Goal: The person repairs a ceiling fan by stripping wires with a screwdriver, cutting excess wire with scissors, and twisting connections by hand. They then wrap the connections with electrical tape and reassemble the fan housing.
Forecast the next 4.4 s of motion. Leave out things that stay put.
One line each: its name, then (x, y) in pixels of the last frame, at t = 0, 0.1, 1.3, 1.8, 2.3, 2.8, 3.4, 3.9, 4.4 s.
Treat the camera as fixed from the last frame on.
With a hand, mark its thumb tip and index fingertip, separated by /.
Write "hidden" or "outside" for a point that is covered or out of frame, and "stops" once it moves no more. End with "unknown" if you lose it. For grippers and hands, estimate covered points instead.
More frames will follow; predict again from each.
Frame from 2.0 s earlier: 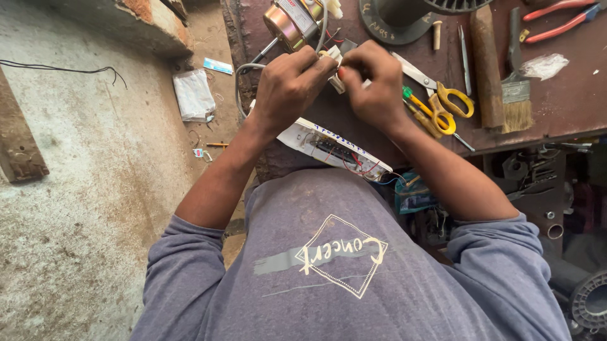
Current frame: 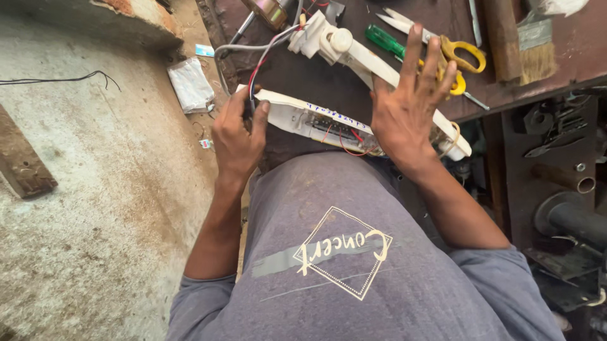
white fan stand housing with pivot joint: (389, 76) (386, 71) (405, 89) (404, 83) (406, 86) (408, 86) (408, 84) (411, 83) (383, 89)
metal fan motor: (275, 9) (275, 9) (275, 9) (275, 9) (275, 9) (275, 9) (275, 9) (275, 9) outside
grey cable with coloured wires: (254, 47) (253, 43) (282, 35) (233, 31) (241, 26) outside (219, 14) (217, 11) (212, 19)
left hand: (269, 100)/(254, 80) (256, 95)/(247, 78) (249, 22)/(238, 16) (278, 76)/(262, 31) (276, 32)/(274, 19) outside (286, 31)/(282, 21) (274, 22)/(282, 13) (293, 8)/(290, 2)
right hand: (376, 91)/(376, 73) (369, 90)/(374, 75) (370, 86)/(377, 81) (358, 75)/(371, 66) (355, 76)/(371, 72) (360, 77)/(371, 73) (358, 74)/(368, 64) (359, 71)/(367, 62) (303, 22)/(309, 16)

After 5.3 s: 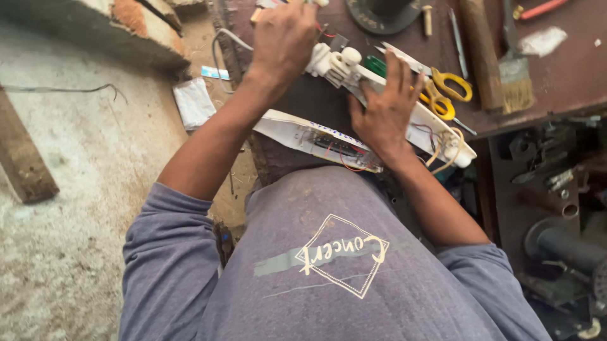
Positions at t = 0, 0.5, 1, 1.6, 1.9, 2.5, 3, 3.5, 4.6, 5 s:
white fan stand housing with pivot joint: (408, 112) (415, 109) (413, 108) (419, 109) (422, 109) (425, 112) (425, 113) (424, 114) (419, 112) (438, 100)
metal fan motor: (277, 8) hidden hidden (276, 5) (280, 3) (281, 4) (283, 3) outside outside outside
grey cable with coloured wires: (228, 33) (231, 27) (227, 27) (232, 28) (228, 29) (225, 31) (225, 35) (253, 92) stops
left hand: (310, 19)/(311, 8) (306, 16)/(307, 10) (309, 19)/(310, 10) (328, 15)/(324, 17) (337, 24)/(325, 24) (325, 25)/(320, 22) (318, 29)/(318, 23) (314, 56)/(308, 27) (333, 52)/(311, 2) (353, 12)/outside
right hand: (352, 95)/(363, 85) (356, 85)/(368, 91) (358, 90)/(369, 86) (364, 89)/(370, 84) (363, 86)/(371, 79) (356, 87)/(373, 69) (352, 88)/(369, 65) (356, 90)/(370, 72) (361, 86)/(365, 74) (381, 70)/(385, 61)

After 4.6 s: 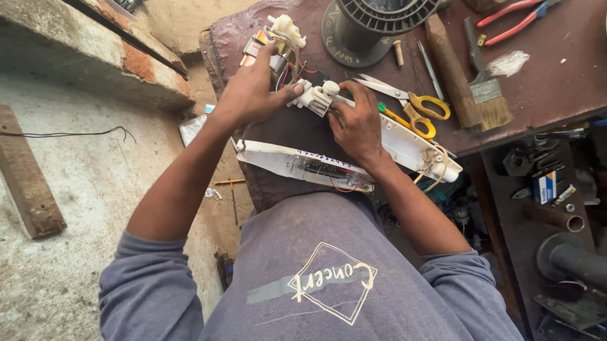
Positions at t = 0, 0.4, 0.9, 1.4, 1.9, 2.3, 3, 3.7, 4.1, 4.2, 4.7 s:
white fan stand housing with pivot joint: (389, 134) (407, 122) (385, 121) (388, 131) (386, 132) (386, 130) (392, 130) (388, 132) (383, 125) (378, 129) (374, 127)
metal fan motor: (269, 49) (291, 28) (267, 36) (273, 41) (267, 45) (265, 46) (256, 57) stops
grey cable with coloured wires: (233, 137) (233, 137) (233, 137) (266, 126) (261, 143) (260, 143) (216, 91) (216, 91) (216, 91) (216, 91) (231, 91)
left hand: (298, 90)/(275, 51) (311, 55)/(300, 45) (268, 68)/(259, 72) (286, 76)/(282, 72) (279, 74)/(274, 77) (285, 74)/(283, 76) (310, 107)/(305, 105) (303, 93)/(318, 79) (300, 89)/(315, 72) (288, 110)/(278, 84) (263, 105)/(259, 96)
right hand: (331, 116)/(333, 105) (345, 100)/(348, 92) (330, 100)/(333, 94) (329, 111)/(335, 104) (326, 114)/(332, 107) (328, 114)/(332, 106) (338, 124)/(346, 111) (341, 127)/(351, 125) (346, 127)/(356, 125) (348, 127)/(358, 123) (349, 125)/(353, 117)

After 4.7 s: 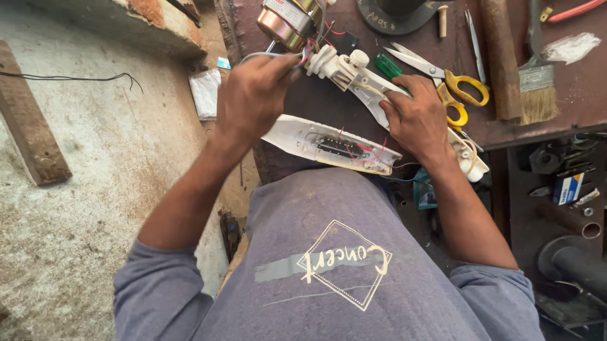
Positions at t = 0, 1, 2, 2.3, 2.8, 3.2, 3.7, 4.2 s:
white fan stand housing with pivot joint: (410, 114) (418, 121) (423, 124) (422, 121) (424, 124) stops
grey cable with coloured wires: (261, 55) (322, 41) (250, 50) (248, 50) (328, 38) (321, 42) (331, 26) (249, 42)
left hand: (295, 75)/(292, 64) (308, 58)/(306, 49) (326, 86)/(335, 48) (324, 85)/(332, 51) (315, 82)/(318, 51) (306, 50)/(311, 42) (314, 60)/(327, 49) (316, 55)/(321, 40)
right hand: (382, 107)/(388, 99) (380, 109)/(389, 107) (375, 110)/(383, 106) (377, 108)/(387, 108) (378, 109)/(386, 106) (372, 109)/(380, 101) (365, 105)/(372, 96) (366, 107)/(370, 101)

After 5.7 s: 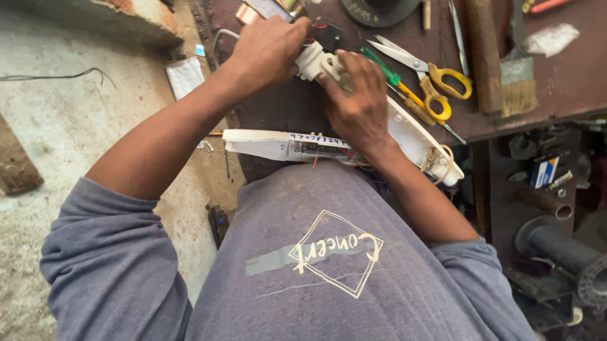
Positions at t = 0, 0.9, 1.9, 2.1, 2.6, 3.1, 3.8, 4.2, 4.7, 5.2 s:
white fan stand housing with pivot joint: (398, 125) (381, 116) (373, 119) (377, 112) (372, 115) (379, 118) (373, 112) (375, 112) (378, 117) (379, 109)
grey cable with coloured wires: (221, 34) (220, 31) (214, 40) (215, 35) (214, 30) (212, 24) (208, 24) (207, 25) (209, 30) (209, 23)
small yellow tester screwdriver: (415, 108) hidden hidden hidden hidden hidden hidden hidden hidden (407, 34)
left hand: (292, 62)/(299, 32) (287, 60)/(296, 34) (301, 58)/(302, 35) (299, 52)/(309, 28) (282, 43)/(273, 35) (292, 63)/(301, 40) (292, 61)/(303, 53) (290, 58)/(288, 26) (296, 62)/(302, 51) (301, 63)/(309, 50)
right hand: (327, 91)/(325, 72) (371, 92)/(369, 79) (331, 69)/(333, 67) (341, 63)/(339, 62) (318, 87)/(333, 62) (321, 76)/(333, 61) (332, 62)/(331, 52) (336, 61)/(339, 57) (339, 71)/(341, 72) (398, 52)/(393, 34)

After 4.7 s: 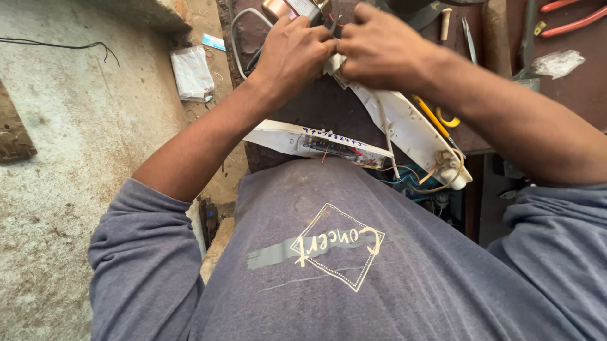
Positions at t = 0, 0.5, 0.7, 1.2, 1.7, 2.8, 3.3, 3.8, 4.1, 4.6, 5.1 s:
white fan stand housing with pivot joint: (398, 118) (402, 111) (403, 106) (413, 116) stops
grey cable with coloured wires: (239, 17) (241, 9) (240, 8) (241, 11) (241, 10) (245, 20) (242, 21) (246, 15) (247, 11) (264, 8) (247, 22)
left hand: (323, 57)/(329, 47) (328, 58)/(338, 46) (331, 67)/(340, 56) (344, 66)/(342, 59) (346, 67)/(342, 63) (335, 82)/(345, 75) (339, 70)/(344, 64) (343, 69)/(349, 62) (332, 70)/(348, 65) (318, 69)/(311, 55) (325, 33)/(324, 24)
right hand: (365, 69)/(366, 71) (428, 55)/(426, 37) (380, 89)/(381, 73) (357, 85)/(362, 69) (359, 83)/(364, 73) (359, 79)/(365, 75) (361, 80)/(364, 70) (361, 77)/(366, 72) (356, 80)/(367, 63) (354, 77)/(356, 67) (354, 78)/(360, 72)

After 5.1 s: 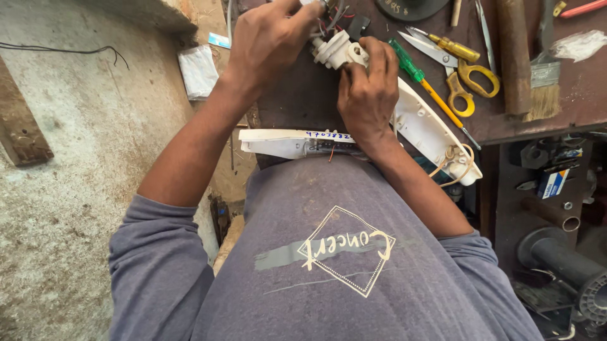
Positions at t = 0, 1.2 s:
white fan stand housing with pivot joint: (410, 112) (393, 86)
grey cable with coloured wires: (230, 14) outside
left hand: (311, 24)/(310, 15) (328, 29)/(325, 19)

